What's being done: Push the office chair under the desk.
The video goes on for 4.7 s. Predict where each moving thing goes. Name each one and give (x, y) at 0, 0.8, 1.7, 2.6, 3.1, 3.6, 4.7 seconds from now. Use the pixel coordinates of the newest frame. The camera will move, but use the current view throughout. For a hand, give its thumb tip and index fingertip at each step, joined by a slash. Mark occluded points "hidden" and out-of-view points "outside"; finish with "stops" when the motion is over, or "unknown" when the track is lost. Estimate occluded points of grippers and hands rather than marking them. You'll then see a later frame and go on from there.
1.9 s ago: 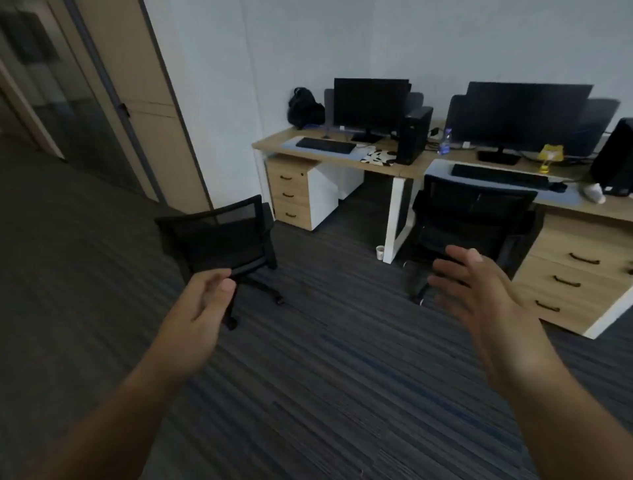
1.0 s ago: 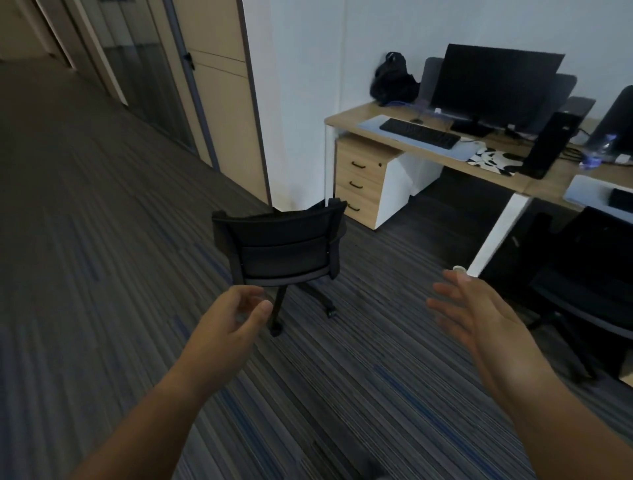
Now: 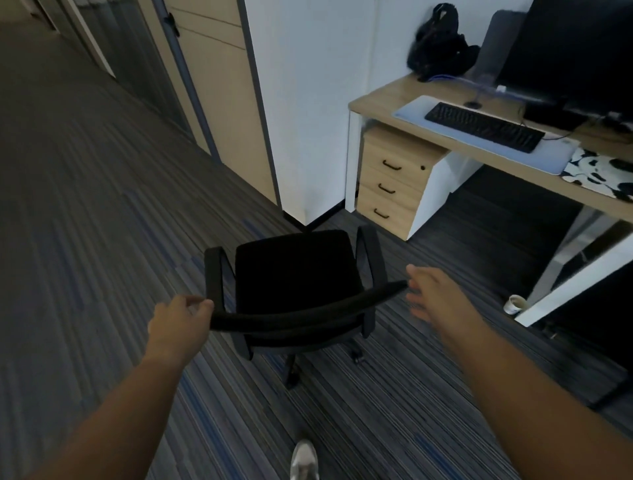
black mesh-back office chair: (297, 292) (301, 298) (387, 298) (401, 302) (430, 294) (437, 276) (463, 242)
left hand: (209, 298)/(202, 301) (223, 312)/(213, 313) (311, 268)/(302, 264) (345, 281)/(352, 283) (388, 269)/(386, 272) (411, 236)/(407, 243) (441, 188)/(437, 197)
right hand: (406, 264)/(404, 271) (389, 288)/(397, 285) (456, 335)/(481, 340) (422, 351)/(440, 351) (474, 324)/(487, 331) (489, 288)/(497, 298) (507, 229)/(516, 243)

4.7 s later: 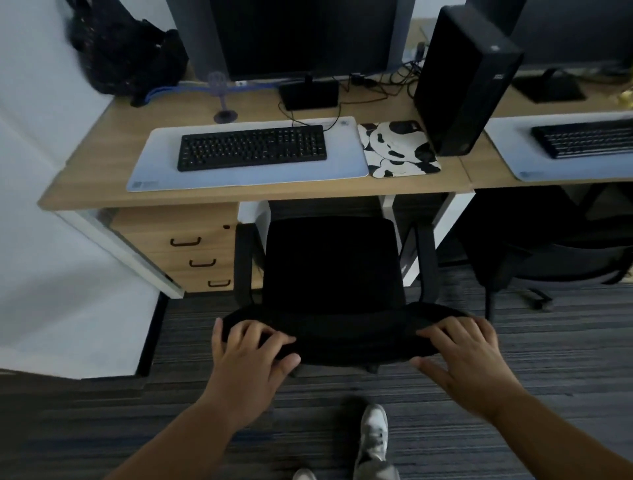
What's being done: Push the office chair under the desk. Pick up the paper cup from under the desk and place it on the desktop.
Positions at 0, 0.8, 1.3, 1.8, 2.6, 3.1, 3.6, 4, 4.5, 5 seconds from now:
black mesh-back office chair: (333, 292) (365, 246) (375, 231) (367, 221) (350, 222) (349, 224) (350, 221) (348, 215) (321, 231) (321, 231)
right hand: (414, 354)/(423, 339) (410, 295)/(419, 287) (414, 268)/(423, 263) (402, 244)/(409, 242) (440, 217)/(436, 223) (439, 219)/(434, 226) (440, 218)/(435, 226) (454, 211)/(452, 225) (522, 239)/(499, 248) (548, 265)/(535, 268)

